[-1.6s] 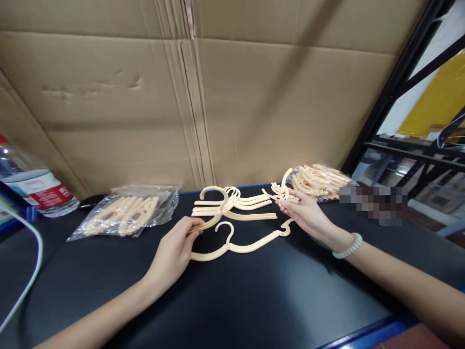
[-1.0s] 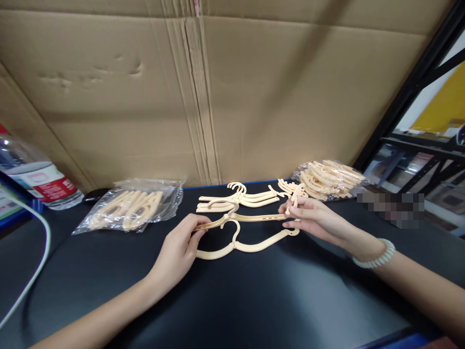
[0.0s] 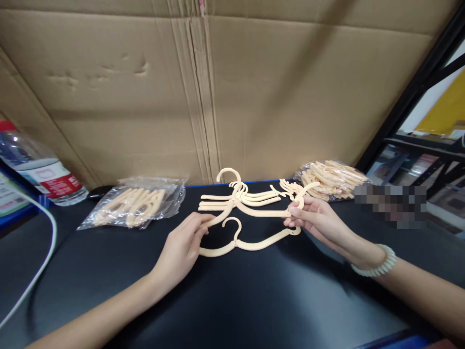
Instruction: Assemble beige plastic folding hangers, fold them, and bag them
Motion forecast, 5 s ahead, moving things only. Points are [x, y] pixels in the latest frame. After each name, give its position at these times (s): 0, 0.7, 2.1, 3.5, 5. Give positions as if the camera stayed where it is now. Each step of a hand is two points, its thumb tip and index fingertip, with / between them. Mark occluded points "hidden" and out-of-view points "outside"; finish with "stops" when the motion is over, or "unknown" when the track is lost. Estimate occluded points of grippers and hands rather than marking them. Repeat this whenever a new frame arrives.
beige plastic folding hanger: [236, 242] [236, 242] [241, 228] stops
beige plastic folding hanger: [235, 202] [226, 223] [241, 234] stops
beige hanger extension arm: [303, 195] [302, 212] [300, 225] [305, 220] hidden
beige hanger extension arm: hidden hidden hidden [298, 192] [305, 182]
left hand: [206, 226]/[215, 221] [190, 240]/[191, 246] [211, 241]/[220, 241] [202, 215]/[206, 213] [202, 217]/[189, 222]
right hand: [288, 210]/[293, 211] [304, 209]/[301, 208] [285, 234]/[279, 228] [298, 189]/[292, 188] [293, 198]/[294, 198]

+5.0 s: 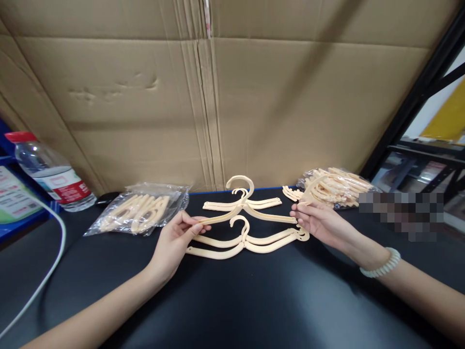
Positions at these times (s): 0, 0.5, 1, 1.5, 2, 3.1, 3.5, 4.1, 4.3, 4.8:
beige plastic folding hanger: [244, 238] [244, 238] [244, 238] [244, 238] [244, 238] [244, 238] [244, 238] [244, 238] [246, 237] [248, 229]
beige plastic folding hanger: [243, 244] [243, 244] [243, 244] [243, 244] [243, 244] [243, 244] [243, 244] [243, 244] [246, 245] [248, 234]
beige plastic folding hanger: [243, 206] [243, 207] [243, 207] [244, 211] [244, 208] [245, 230] [246, 257] [248, 255] [247, 252] [249, 240]
beige hanger extension arm: [309, 190] [307, 200] [306, 203] [300, 205] [307, 197] [318, 206] [317, 237] [312, 242] hidden hidden
left hand: [206, 224]/[193, 229] [206, 224]/[191, 229] [207, 225]/[192, 229] [207, 225]/[193, 229] [208, 225]/[196, 229] [202, 241]/[201, 247] [203, 260]/[198, 273] [223, 280]/[238, 259] [216, 270]/[236, 257] [215, 254]/[232, 247]
right hand: [297, 206]/[298, 206] [296, 211]/[297, 211] [297, 210]/[297, 215] [293, 214]/[298, 221] [294, 209]/[297, 216] [313, 211]/[309, 212] [317, 233]/[318, 236] [290, 253]/[274, 235] [284, 255]/[269, 242] [282, 242]/[272, 231]

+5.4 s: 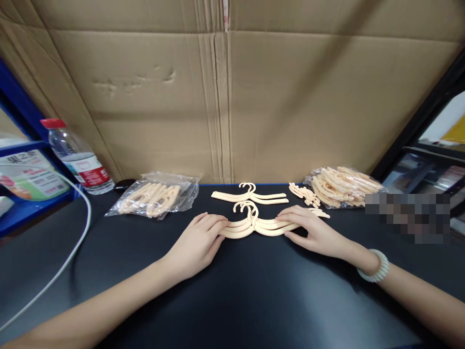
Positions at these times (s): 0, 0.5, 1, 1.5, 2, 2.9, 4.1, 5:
beige plastic folding hanger: [250, 198] [250, 198] [250, 198] [250, 198] [251, 193] [246, 205] [245, 207] [250, 214]
beige hanger extension arm: hidden hidden hidden [309, 193] [319, 189] [293, 192] [311, 196] [305, 205]
left hand: [220, 235]/[232, 227] [219, 236]/[231, 225] [215, 225]/[225, 219] [224, 202]/[233, 198] [231, 194]/[234, 196] [225, 223]/[230, 219] stops
right hand: [287, 232]/[275, 222] [299, 210]/[290, 206] [319, 196]/[308, 195] [317, 197]/[305, 195] [323, 186]/[316, 187] [313, 194]/[310, 192] [298, 211]/[304, 211] [297, 219]/[301, 223]

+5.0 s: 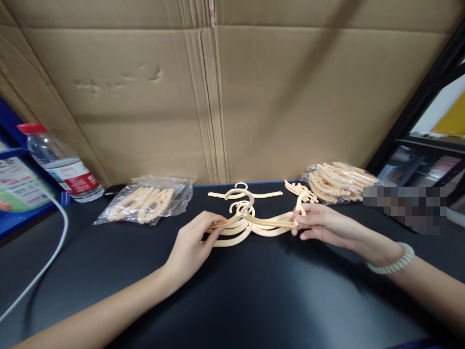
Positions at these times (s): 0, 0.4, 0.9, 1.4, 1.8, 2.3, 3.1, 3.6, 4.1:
beige plastic folding hanger: [246, 215] [245, 220] [243, 212] [244, 215] [245, 216] [245, 217] [245, 215] [246, 234] [247, 233]
beige hanger extension arm: [302, 203] [306, 198] [306, 196] [301, 202] [300, 204] [305, 200] [323, 207] [320, 231] [317, 231]
left hand: [221, 226]/[226, 224] [221, 227]/[226, 225] [219, 226]/[224, 225] [221, 227]/[227, 226] [221, 227]/[226, 226] [221, 227]/[227, 226] [215, 232]/[218, 232] [215, 246]/[219, 246] [220, 245]/[222, 247]
right hand: [294, 218]/[299, 222] [293, 218]/[299, 217] [298, 208]/[298, 208] [293, 216]/[299, 220] [294, 217]/[301, 220] [295, 213]/[302, 218] [315, 212]/[312, 211] [308, 221]/[310, 219] [302, 248]/[284, 219]

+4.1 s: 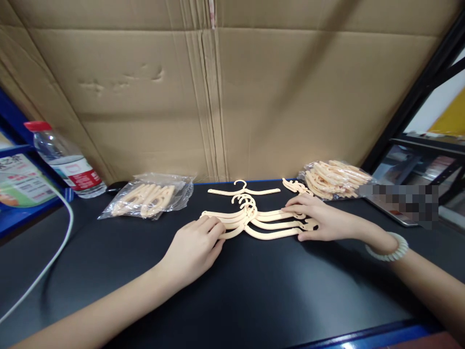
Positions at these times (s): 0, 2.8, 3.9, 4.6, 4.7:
beige plastic folding hanger: [243, 190] [243, 190] [244, 186] [240, 202] [241, 203]
left hand: [219, 237]/[221, 240] [220, 221]/[231, 211] [234, 190]/[233, 184] [221, 216]/[220, 211] [222, 221]/[222, 216]
right hand: [297, 241]/[281, 214] [327, 138]/[317, 133] unknown

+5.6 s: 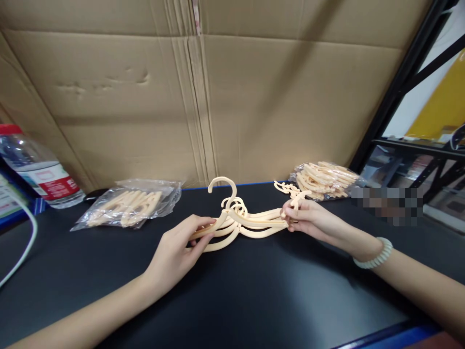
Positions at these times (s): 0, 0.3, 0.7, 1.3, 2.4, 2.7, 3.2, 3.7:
beige plastic folding hanger: [227, 212] [231, 215] [231, 217] [233, 224] [228, 213] [223, 208] [237, 237] [237, 238]
beige hanger extension arm: [296, 202] [293, 205] [292, 205] [290, 204] [298, 201] [303, 195] [304, 223] [314, 227]
left hand: [210, 232]/[215, 225] [211, 233]/[215, 226] [211, 234]/[216, 226] [211, 236]/[216, 230] [211, 236]/[216, 225] [208, 232]/[212, 225] [213, 257]/[216, 259] [235, 296]/[239, 243]
right hand: [284, 212]/[288, 216] [288, 213]/[287, 217] [287, 217]/[289, 220] [283, 219]/[289, 222] [283, 214]/[289, 214] [290, 201]/[284, 198] [303, 218]/[303, 218] [269, 252]/[257, 220]

